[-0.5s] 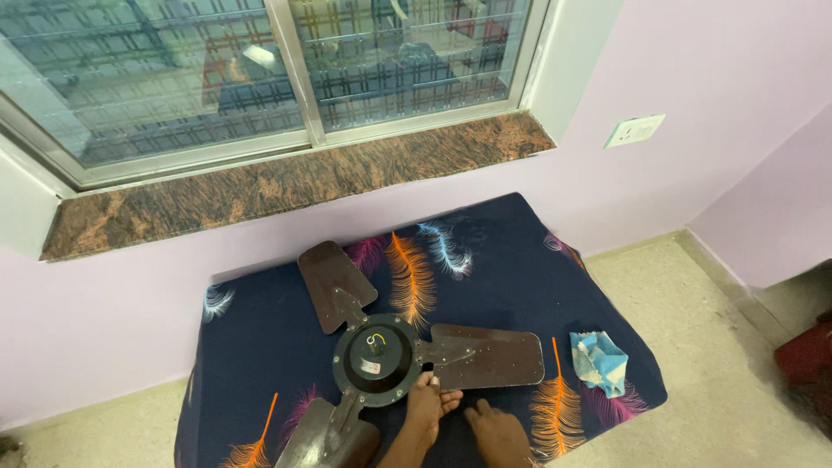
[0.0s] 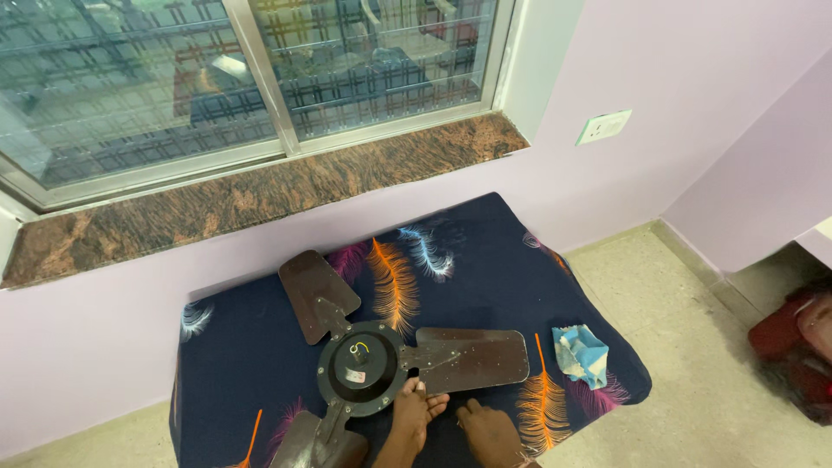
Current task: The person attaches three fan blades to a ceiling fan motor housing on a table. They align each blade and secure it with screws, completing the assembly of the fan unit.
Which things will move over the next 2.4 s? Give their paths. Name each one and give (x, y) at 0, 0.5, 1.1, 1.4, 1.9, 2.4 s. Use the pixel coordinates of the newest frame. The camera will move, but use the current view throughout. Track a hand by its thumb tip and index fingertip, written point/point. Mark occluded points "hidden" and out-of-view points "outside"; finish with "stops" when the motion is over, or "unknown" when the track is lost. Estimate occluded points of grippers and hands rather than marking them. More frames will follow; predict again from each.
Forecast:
brown fan blade: (469, 360) (471, 360) (481, 363) (481, 371) (485, 376) (488, 371)
right hand: (463, 426)/(465, 420) (454, 418)/(461, 415) (420, 352)/(418, 347) (413, 355)/(409, 352) (410, 353)/(403, 352) (406, 358)/(404, 358)

